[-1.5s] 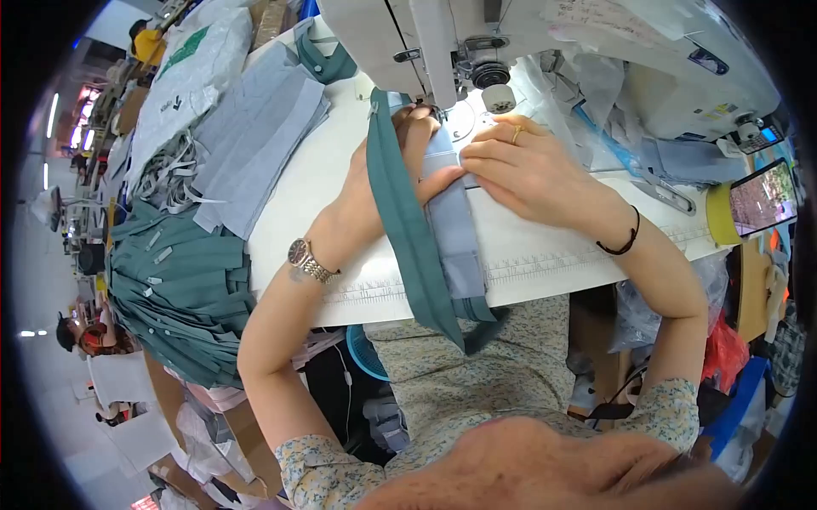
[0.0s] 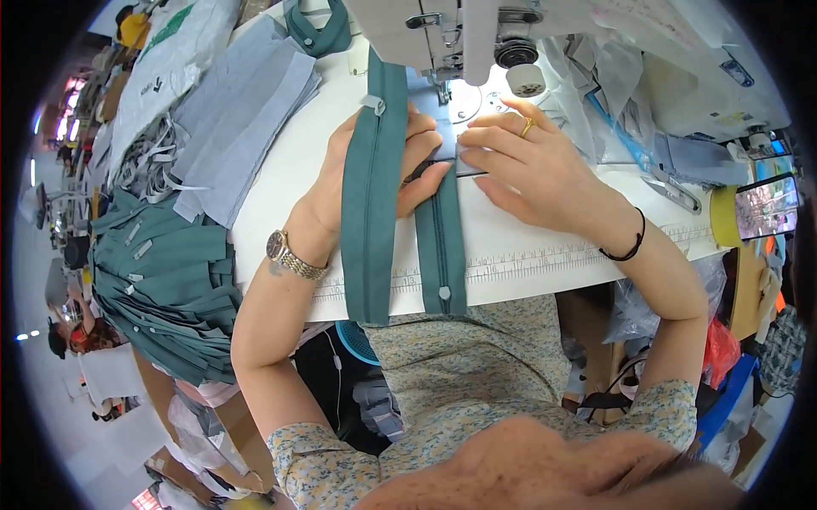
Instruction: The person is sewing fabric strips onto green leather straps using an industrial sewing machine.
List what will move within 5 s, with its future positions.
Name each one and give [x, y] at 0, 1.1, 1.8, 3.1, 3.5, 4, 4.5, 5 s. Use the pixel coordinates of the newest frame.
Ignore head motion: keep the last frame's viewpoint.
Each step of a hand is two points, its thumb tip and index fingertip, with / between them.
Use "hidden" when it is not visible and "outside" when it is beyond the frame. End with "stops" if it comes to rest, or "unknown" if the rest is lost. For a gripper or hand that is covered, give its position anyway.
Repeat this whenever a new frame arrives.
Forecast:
green zippered strap: [368, 223] [336, 227] [369, 227] hidden hidden hidden hidden hidden
gray-blue fabric strip: [431, 117] [402, 102] [416, 106] [397, 88] stops
left hand: [436, 166]/[431, 140] [402, 123]/[391, 84] [409, 139]/[402, 106] [404, 142]/[409, 109] [401, 138]/[404, 103] unknown
right hand: [488, 179]/[472, 162] [452, 170]/[448, 155] [478, 164]/[461, 148] [477, 165]/[460, 152] [677, 144]/[681, 138] [676, 146]/[677, 143] [670, 144]/[676, 143] [670, 139]/[670, 139]

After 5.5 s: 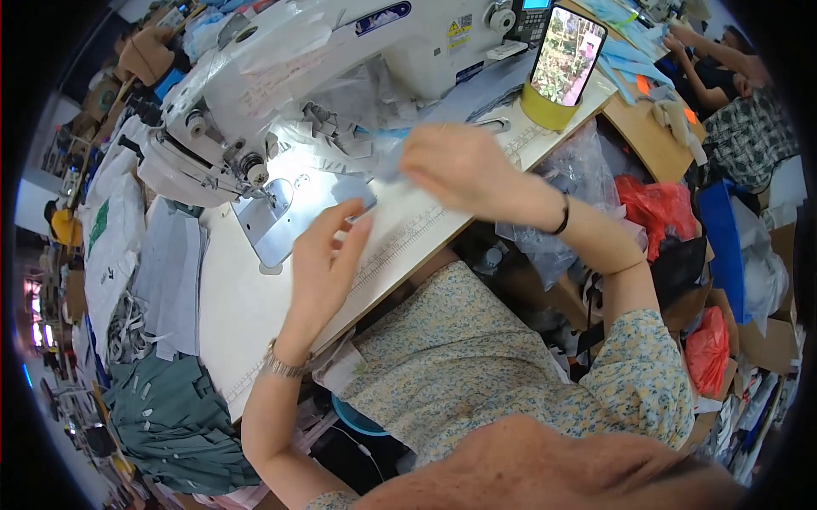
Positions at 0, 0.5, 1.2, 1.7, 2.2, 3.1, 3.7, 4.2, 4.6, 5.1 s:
small gray fabric patch: [354, 191] [354, 191] [354, 191] [354, 191] [356, 187] [281, 217] [288, 221] [292, 220] hidden hidden
long gray fabric strip: [389, 166] [344, 308] [271, 257] [269, 258] [269, 258] [250, 288] [243, 288] [244, 283] [251, 262] [251, 262]
left hand: [355, 222]/[353, 211] [266, 300]/[269, 313] [219, 307]/[220, 325] [308, 267]/[306, 244] [361, 222]/[356, 217] [281, 240]/[276, 233] [284, 247]/[288, 225] [287, 244]/[287, 223] [296, 235]/[293, 219] [194, 368]/[189, 359]
right hand: [412, 170]/[416, 164] [391, 252]/[375, 239] [335, 279]/[308, 252] [401, 199]/[393, 190] [394, 220]/[372, 203] [318, 244]/[298, 228] [326, 240]/[305, 228] [326, 220]/[310, 213] [325, 217]/[305, 212] [323, 209]/[306, 205]

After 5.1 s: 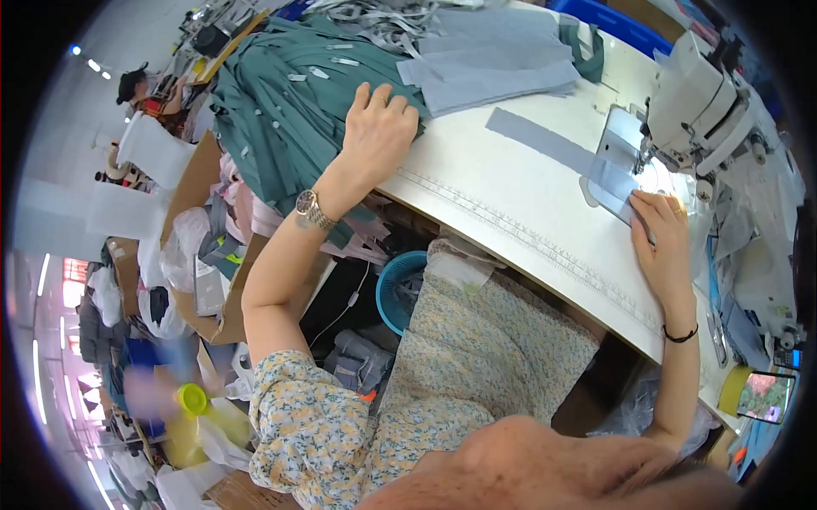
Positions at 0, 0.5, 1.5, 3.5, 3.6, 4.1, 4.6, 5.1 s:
left hand: [406, 113]/[414, 104] [407, 127]/[396, 130] [395, 66]/[407, 54] [273, 489]/[291, 443] outside [339, 439]/[314, 454] [330, 95]/[323, 93] [281, 78]/[274, 102]
right hand: [638, 219]/[635, 200] [636, 220]/[634, 201] [609, 204]/[608, 202] [610, 210]/[609, 196] [614, 214]/[613, 199] [635, 219]/[633, 198] [641, 219]/[638, 200] [635, 216]/[632, 197]

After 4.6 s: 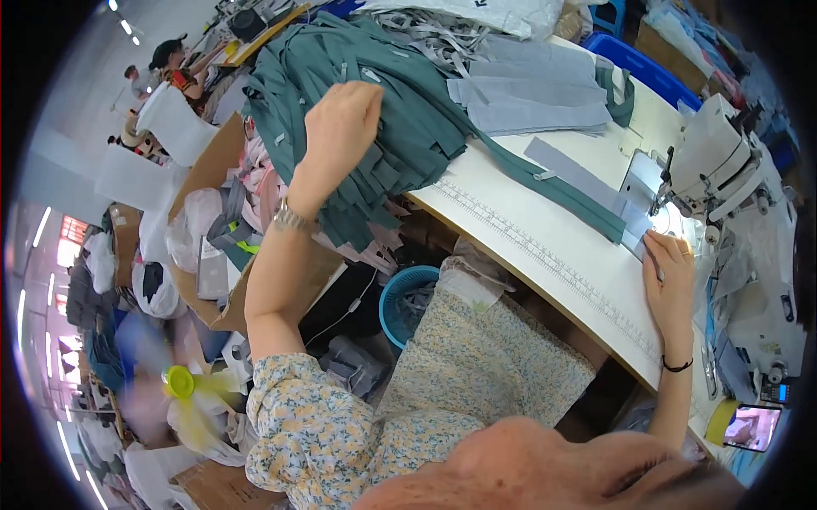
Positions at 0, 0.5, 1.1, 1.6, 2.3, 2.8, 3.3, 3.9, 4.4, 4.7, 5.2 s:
green zippered strap: hidden [334, 84] [532, 197] [537, 205] [528, 163] [534, 161] [527, 157] [514, 132] [633, 217] [545, 155] [544, 161]
left hand: [378, 98]/[372, 94] [331, 72]/[320, 93] [580, 265]/[564, 256] [576, 271]/[601, 266] [605, 215]/[625, 218] [603, 215]/[628, 219] [602, 206]/[621, 208] [615, 184]/[634, 185] [608, 200]/[626, 198] [601, 212]/[624, 212] [594, 212]/[628, 217]
right hand: [649, 256]/[648, 239] [644, 253]/[643, 235] [643, 255]/[644, 238] [635, 254]/[638, 240] [633, 259]/[634, 245] [634, 259]/[636, 245] [633, 256]/[634, 242] [636, 253]/[635, 239] [634, 257]/[635, 243] stops

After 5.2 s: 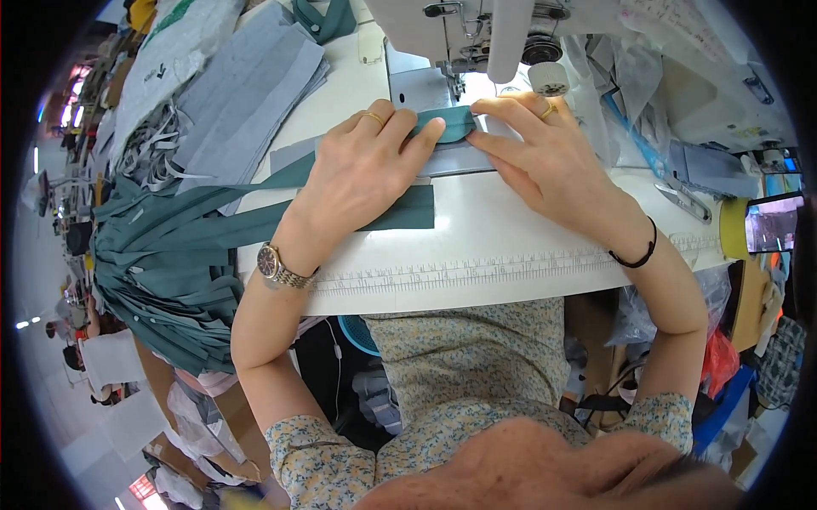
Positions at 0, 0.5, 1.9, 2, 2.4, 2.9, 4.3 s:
green zippered strap: [294, 173] [295, 175] [366, 143] [283, 176] [291, 186] [289, 191] [298, 146]
light blue-gray fabric strip: hidden hidden [363, 88] [329, 123] [337, 149] [337, 150] [348, 101]
left hand: [400, 150]/[440, 120] [414, 164]/[448, 137] [355, 93]/[357, 84] [411, 127]/[420, 116] [431, 149]/[452, 127] [430, 158]/[455, 127] [437, 131]/[450, 108]
right hand: [492, 158]/[478, 140] [497, 157]/[479, 127] [492, 151]/[476, 131] [494, 153]/[478, 134] [497, 159]/[481, 138] [499, 156]/[484, 137] [496, 146]/[473, 101]

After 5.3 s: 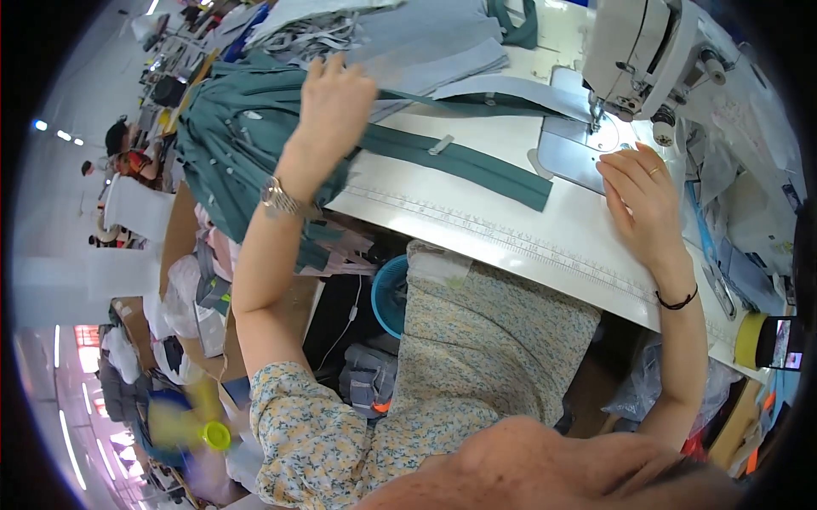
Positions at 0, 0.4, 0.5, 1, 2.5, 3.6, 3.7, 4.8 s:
green zippered strap: [428, 102] [442, 131] [536, 181] [385, 102] [418, 101] [422, 85] [421, 85] [429, 87]
left hand: [369, 87]/[377, 78] [550, 193]/[568, 163] [596, 249]/[616, 225] [351, 12]/outside [534, 154]/[527, 142] [555, 154]/[570, 144] [555, 155]/[573, 145] [569, 181]/[589, 157]
right hand: [611, 180]/[606, 166] [524, 220]/[521, 174] [457, 227]/[450, 162] [542, 273]/[523, 210] [575, 193]/[565, 168] [576, 207]/[579, 169] [577, 206]/[582, 169] [598, 195]/[598, 177]

